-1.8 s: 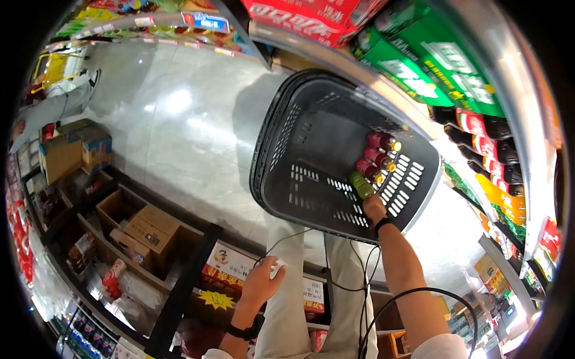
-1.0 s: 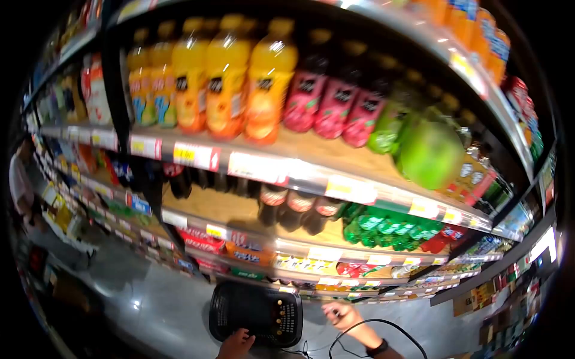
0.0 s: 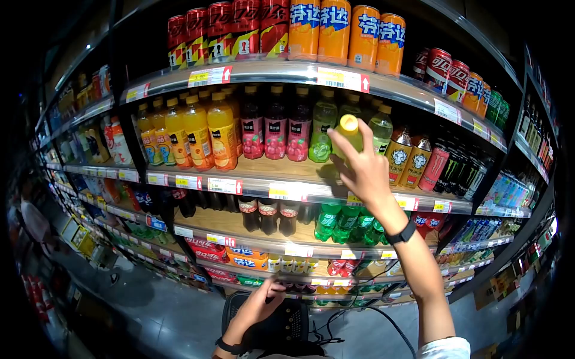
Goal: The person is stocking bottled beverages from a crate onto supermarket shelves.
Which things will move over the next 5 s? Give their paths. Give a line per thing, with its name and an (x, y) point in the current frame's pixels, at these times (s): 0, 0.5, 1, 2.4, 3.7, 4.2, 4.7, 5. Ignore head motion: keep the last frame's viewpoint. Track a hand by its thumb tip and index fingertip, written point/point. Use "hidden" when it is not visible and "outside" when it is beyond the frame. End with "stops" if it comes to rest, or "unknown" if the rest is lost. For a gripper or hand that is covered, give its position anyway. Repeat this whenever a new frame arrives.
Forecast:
green juice bottle with yellow cap: (347, 144) (337, 256) (306, 298) (258, 315) stops
green juice bottle with yellow cap: (380, 131) (380, 131) (380, 131) (380, 131) (380, 131) (380, 131) (365, 156) (291, 245)
left hand: (284, 297)/(280, 278) (335, 295)/(334, 258) (276, 298)/(303, 298) (240, 354)/(242, 355) (229, 318)/(229, 320) (227, 286)/(231, 286) (238, 280)/(243, 279) (250, 266)/(266, 252)
right hand: (339, 156)/(330, 131) (331, 263)/(338, 198) (314, 265)/(310, 263) (255, 315)/(260, 314) (326, 306)/(330, 295) (363, 150)/(369, 117) (348, 164)/(336, 141) (277, 251)/(289, 186)

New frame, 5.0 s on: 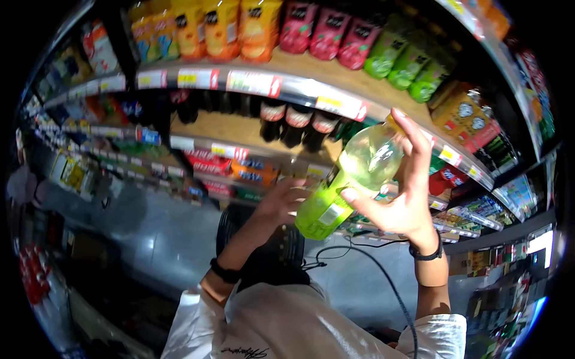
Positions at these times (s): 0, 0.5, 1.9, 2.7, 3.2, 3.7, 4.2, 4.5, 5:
green juice bottle with yellow cap: (349, 180) (277, 250) (242, 232) (242, 232) hidden hidden hidden hidden hidden
left hand: (287, 202)/(299, 178) (261, 256)/(268, 250) (232, 277)/(232, 279) (198, 319)/(198, 316) (130, 333)/(133, 329) (86, 308)/(89, 308) (58, 287)/(60, 286) (50, 273)/(52, 273) (38, 258)/(41, 260)
right hand: (347, 195)/(393, 109) (272, 225)/(276, 223) (251, 239)/(251, 232) (305, 264)/(307, 263) (199, 273)/(205, 272) (141, 249)/(148, 247) (115, 243)/(120, 243) (101, 232)/(105, 233) (71, 215)/(73, 216)

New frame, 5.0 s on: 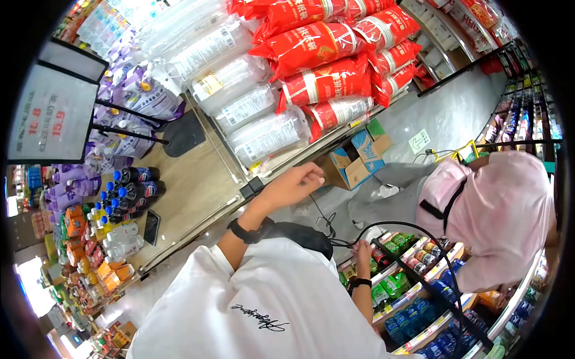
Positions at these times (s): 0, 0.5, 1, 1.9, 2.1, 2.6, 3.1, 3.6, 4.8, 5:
orange sports drink bottle: hidden hidden hidden (444, 190) (444, 190) (444, 190) (444, 190) (446, 186) (520, 231) (520, 232)
left hand: (322, 180)/(321, 173) (338, 138)/(336, 136) (358, 127)/(356, 125) (417, 154)/(411, 156) (447, 165)/(441, 168) (472, 142)/(468, 148) (475, 136)/(471, 137) (461, 168)/(457, 166) (527, 221)/(522, 226) (527, 222)/(522, 228)
right hand: (360, 237)/(356, 237) (365, 209)/(361, 211) (371, 203)/(367, 206) (400, 253)/(395, 253) (407, 254)/(403, 253) (429, 239)/(426, 240) (452, 190)/(454, 196) (445, 187)/(445, 189) (519, 223)/(517, 234) (520, 226)/(518, 236)

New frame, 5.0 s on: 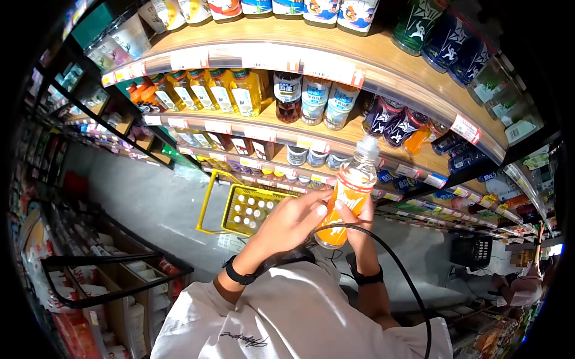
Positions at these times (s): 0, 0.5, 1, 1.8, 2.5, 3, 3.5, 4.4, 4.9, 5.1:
orange sports drink bottle: (347, 197) (366, 198) (445, 176) (435, 153) (437, 148) stops
clear bottle with white cap and green label: (268, 230) (268, 230) (268, 230) (268, 230) (268, 230) (268, 230) (267, 230) (295, 228) (416, 217) (450, 207)
left hand: (323, 204)/(326, 186) (328, 221)/(343, 192) (370, 193)/(372, 185) (388, 184)/(387, 182) (343, 199)/(340, 201) (268, 231)/(261, 231) (269, 227)/(266, 233) (290, 235)/(278, 233) (411, 223)/(411, 199) (456, 203)/(454, 182)
right hand: (332, 200)/(342, 176) (343, 199)/(370, 175) (432, 171)/(454, 166) (434, 144)/(447, 144) (429, 157)/(447, 152) (383, 233)/(383, 229) (366, 262)/(366, 263) (374, 247)/(376, 238) (422, 234)/(428, 199) (438, 231)/(447, 195)

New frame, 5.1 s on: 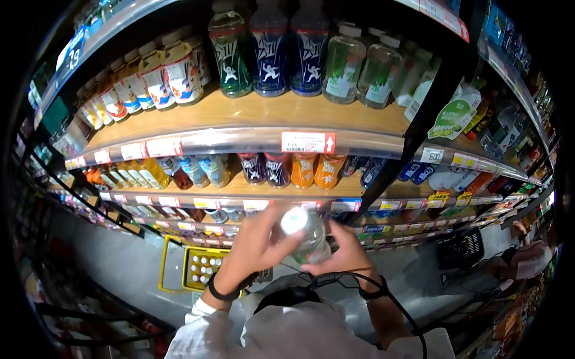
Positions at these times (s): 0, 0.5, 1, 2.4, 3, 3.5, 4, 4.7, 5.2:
clear bottle with white cap and green label: (305, 235) (375, 169) (366, 81) hidden hidden hidden hidden (340, 84) (340, 84)
clear bottle with white cap and green label: (222, 274) (222, 274) (222, 274) (222, 274) (223, 275) (223, 277) (216, 279) (251, 217) (394, 97)
left hand: (297, 230)/(290, 207) (312, 149)/(302, 136) (294, 109)/(282, 107) (222, 277)/(215, 280) unknown
right hand: (305, 262)/(309, 221) (356, 204)/(369, 157) (343, 98)/(367, 72) (363, 101)/(384, 89) unknown

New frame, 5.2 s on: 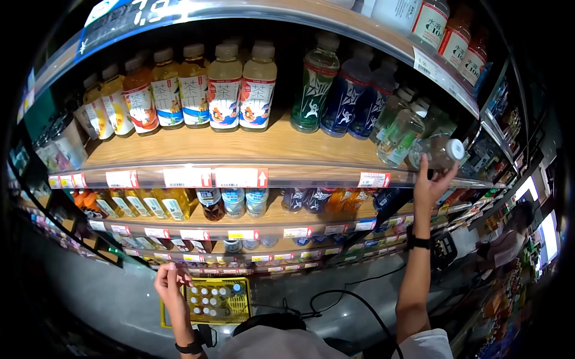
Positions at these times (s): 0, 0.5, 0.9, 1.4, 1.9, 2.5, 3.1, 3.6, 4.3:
clear bottle with white cap and green label: (436, 153) (419, 142) (434, 140) hidden hidden hidden (424, 147) stops
blue sports drink bottle with red band: (214, 312) (214, 312) (214, 312) (214, 312) (216, 315) (219, 318) (252, 297) (332, 284) (376, 249)
left hand: (171, 262)/(178, 266) (153, 276)/(166, 276) (168, 274)/(177, 278) (201, 305)/(205, 308) unknown
right hand: (426, 155)/(456, 153) (420, 140)/(431, 134) (431, 142)/(438, 144) (421, 145)/(430, 135) unknown

